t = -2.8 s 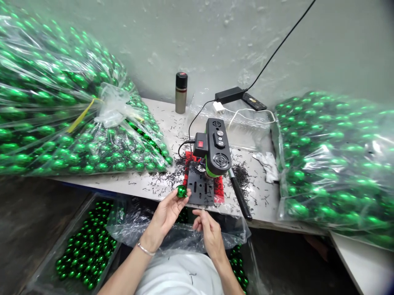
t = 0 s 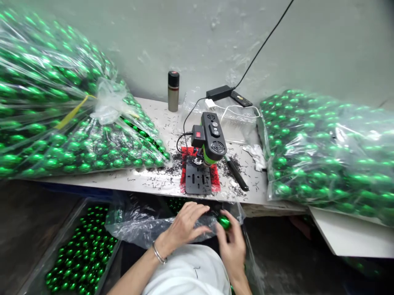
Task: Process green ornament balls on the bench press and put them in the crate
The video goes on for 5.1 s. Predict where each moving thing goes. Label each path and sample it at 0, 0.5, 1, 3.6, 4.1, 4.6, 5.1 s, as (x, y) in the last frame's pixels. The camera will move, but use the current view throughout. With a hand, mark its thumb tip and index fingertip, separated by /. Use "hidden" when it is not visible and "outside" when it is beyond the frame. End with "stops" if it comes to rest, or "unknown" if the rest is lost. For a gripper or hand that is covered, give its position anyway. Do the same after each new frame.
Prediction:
clear bag of green balls with yellow tie: (62, 107) outside outside outside outside outside outside
left hand: (205, 220)/(208, 206) (155, 157)/(162, 150) (142, 164)/(147, 167) (110, 153)/(116, 143) (101, 148)/(107, 140) (97, 148)/(102, 139) (106, 156)/(112, 148)

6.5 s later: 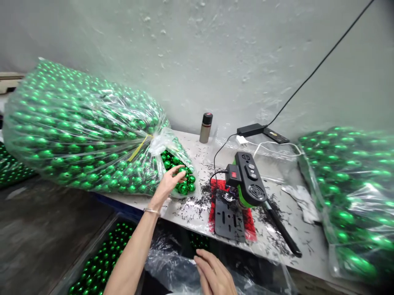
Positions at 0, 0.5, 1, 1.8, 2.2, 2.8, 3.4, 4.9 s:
green ornament ball: (183, 173) (210, 204) (225, 210) (231, 215) (231, 215) (231, 215) (210, 240) hidden
black press lever handle: (284, 232) (284, 232) (284, 232) (285, 234) (268, 245) (255, 241) (279, 242) (277, 243)
left hand: (186, 173)/(186, 167) (207, 201)/(209, 195) (228, 214)/(225, 204) (233, 220)/(231, 209) (234, 221)/(232, 211) (235, 222)/(232, 210) (215, 247)/(212, 225) (230, 219)/(229, 210)
right hand: (203, 269)/(195, 259) (220, 282)/(209, 268) (244, 283)/(232, 267) (273, 242)/(281, 219) (264, 240)/(256, 243) (251, 240)/(245, 242) (274, 226)/(269, 244) (268, 232)/(263, 243)

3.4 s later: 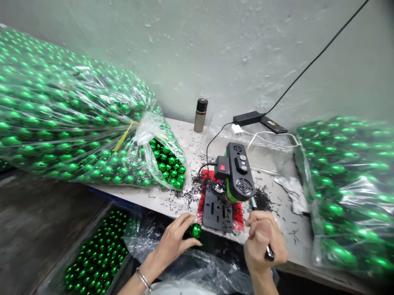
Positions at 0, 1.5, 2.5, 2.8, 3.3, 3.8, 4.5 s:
black press lever handle: (263, 238) (260, 239) (251, 237) (249, 236) (254, 239) (261, 236) (259, 237)
left hand: (201, 238)/(198, 216) (218, 210)/(219, 201) (223, 211)/(220, 202) (223, 212)/(221, 202) (223, 212)/(220, 200) (193, 237)/(193, 224) (185, 179)/(184, 171)
right hand: (260, 221)/(252, 239) (253, 227)/(247, 237) unknown

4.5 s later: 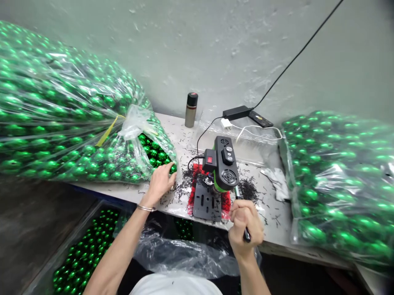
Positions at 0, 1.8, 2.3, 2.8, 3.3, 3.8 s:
green ornament ball: (172, 169) (209, 198) (208, 198) hidden hidden hidden
black press lever handle: (243, 222) (233, 225) (250, 218) (245, 221) (244, 220) (241, 220)
left hand: (175, 173)/(175, 166) (212, 202)/(211, 193) (211, 202)/(208, 192) (173, 196)/(175, 189) (176, 169)/(176, 166) (189, 186)/(188, 181)
right hand: (238, 210)/(233, 225) (230, 224)/(220, 223) (242, 206)/(237, 221) (240, 208)/(234, 223) stops

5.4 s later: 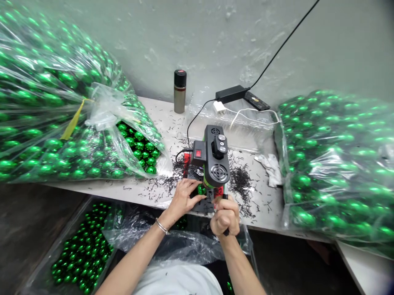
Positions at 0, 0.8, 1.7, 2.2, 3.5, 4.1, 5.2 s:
green ornament ball: (201, 190) (176, 222) hidden hidden hidden hidden hidden
green ornament ball: hidden hidden (164, 172) (198, 188) (203, 189) hidden hidden
black press lever handle: hidden (240, 219) (236, 218) (234, 219) (229, 219) (236, 217) (242, 215)
left hand: (205, 195)/(203, 185) (183, 225)/(181, 204) (164, 172)/(166, 165) (201, 191)/(201, 182) (205, 192)/(203, 183) (160, 185)/(163, 175) (199, 190)/(199, 182)

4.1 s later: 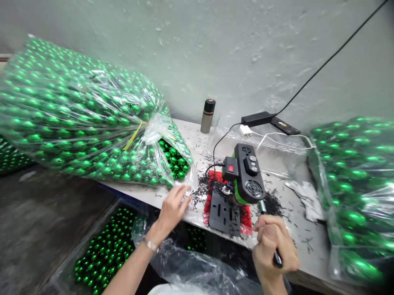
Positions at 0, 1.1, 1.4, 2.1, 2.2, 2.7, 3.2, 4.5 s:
green ornament ball: hidden (226, 206) (231, 208) (231, 207) (232, 208) (228, 209) (187, 252) hidden
black press lever handle: (272, 241) (279, 238) (276, 241) (257, 241) (258, 242) (261, 241) (278, 239) (272, 242)
left hand: (189, 197)/(191, 188) (225, 209)/(224, 201) (228, 213)/(228, 204) (230, 214)/(226, 204) (230, 214)/(226, 204) (232, 214)/(227, 202) (191, 193)/(190, 183) (225, 210)/(223, 201)
right hand: (264, 227)/(259, 244) (270, 222)/(265, 241) (268, 225)/(263, 242) (256, 239)/(245, 240) (256, 240)/(244, 240) (259, 234)/(249, 240) (269, 222)/(264, 242) (264, 227)/(256, 239)

